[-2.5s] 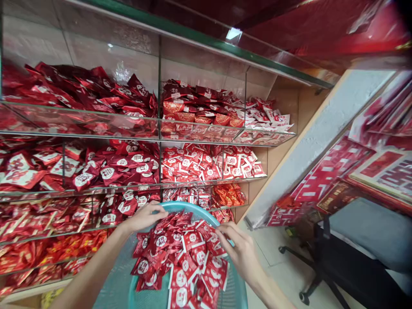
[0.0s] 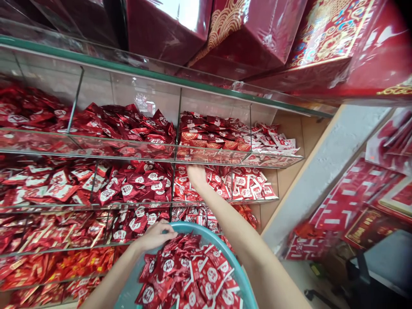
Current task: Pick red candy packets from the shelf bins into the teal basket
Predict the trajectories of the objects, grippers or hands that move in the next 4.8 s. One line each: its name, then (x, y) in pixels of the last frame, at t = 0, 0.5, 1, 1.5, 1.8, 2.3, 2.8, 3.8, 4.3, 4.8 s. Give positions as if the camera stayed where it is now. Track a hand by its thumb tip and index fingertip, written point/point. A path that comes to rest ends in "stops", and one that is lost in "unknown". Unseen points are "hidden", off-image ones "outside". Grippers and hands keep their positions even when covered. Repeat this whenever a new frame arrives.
teal plastic basket: (183, 275) (182, 285) (183, 295) (180, 299) (180, 299) (180, 300) (181, 295) (183, 285) (183, 277) (184, 281)
right hand: (190, 169)/(188, 167) (208, 200)/(205, 204) (234, 243)/(233, 251) (208, 277)/(206, 285) (207, 295)/(205, 306) outside (198, 308)/outside (202, 214)/(205, 220) (187, 175)/(185, 176) (187, 174)/(185, 173)

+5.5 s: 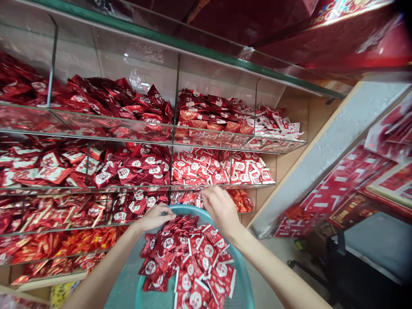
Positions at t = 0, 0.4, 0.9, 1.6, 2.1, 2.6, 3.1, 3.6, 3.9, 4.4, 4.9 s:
right hand: (204, 199)/(200, 196) (189, 262)/(190, 261) (193, 274)/(200, 277) (193, 269)/(198, 270) (192, 261)/(198, 266) outside/(171, 288) (162, 304)/(166, 294) (172, 289)/(172, 288) (191, 277)/(186, 276) (193, 275)/(196, 276) (189, 280)/(195, 281)

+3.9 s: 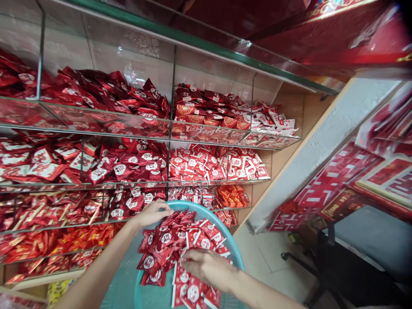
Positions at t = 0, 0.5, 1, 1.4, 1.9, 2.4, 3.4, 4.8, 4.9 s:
teal plastic basket: (177, 263) (178, 261) (178, 259) (178, 254) (178, 254) (179, 247) (180, 248) (177, 261) (177, 261)
right hand: (188, 269)/(183, 268) (190, 268)/(194, 268) (187, 272)/(193, 273) (183, 273)/(190, 272) (180, 276)/(185, 267) (188, 158)/(187, 159) (180, 155)/(176, 151) (203, 269)/(198, 267) (204, 270)/(200, 268)

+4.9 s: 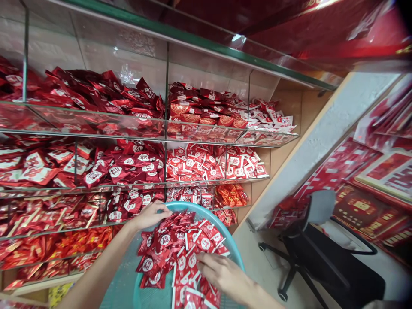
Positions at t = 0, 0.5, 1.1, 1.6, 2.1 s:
teal plastic basket: (176, 264) (176, 264) (177, 258) (176, 256) (179, 251)
right hand: (203, 272)/(199, 270) (204, 273)/(204, 274) (201, 275)/(201, 273) (204, 242)/(196, 237) (205, 150)/(204, 152)

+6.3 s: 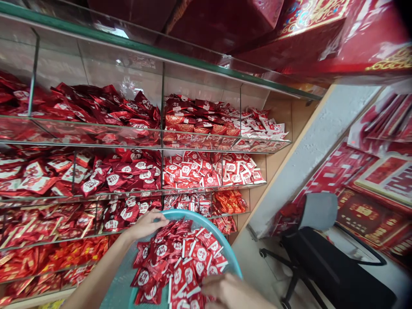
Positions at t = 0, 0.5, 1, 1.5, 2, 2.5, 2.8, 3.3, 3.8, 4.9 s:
teal plastic basket: (174, 268) (174, 267) (175, 264) (174, 268) (175, 272) (191, 268) (187, 266) (203, 265) (220, 256) (221, 259)
red and white candy packet: hidden hidden hidden (212, 179) (213, 210) (237, 230) (229, 249) (237, 244) hidden hidden
left hand: (169, 221)/(167, 226) (169, 221)/(166, 226) (169, 221)/(166, 226) (170, 220)/(166, 226) (186, 206)/(181, 213) (209, 205)/(205, 210) (208, 205)/(204, 211) (225, 207)/(219, 213) (232, 200)/(227, 207) (233, 200)/(227, 207)
right hand: (207, 290)/(201, 293) (207, 169)/(201, 158) (208, 166)/(200, 155) (204, 179)/(207, 162) (217, 205)/(214, 195) (237, 222)/(232, 216) (231, 235)/(225, 228) (242, 242)/(238, 233) (258, 247)/(252, 240) (262, 292)/(254, 287)

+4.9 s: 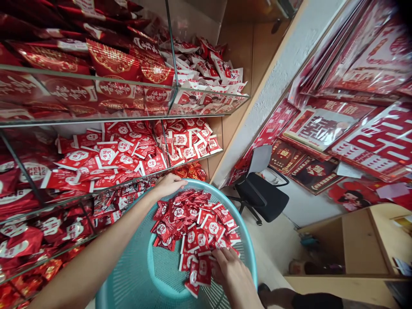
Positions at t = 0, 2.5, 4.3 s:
teal plastic basket: (178, 251) (178, 243) (155, 284)
left hand: (187, 182)/(182, 189) (172, 189)/(170, 196) (138, 217)/(137, 225)

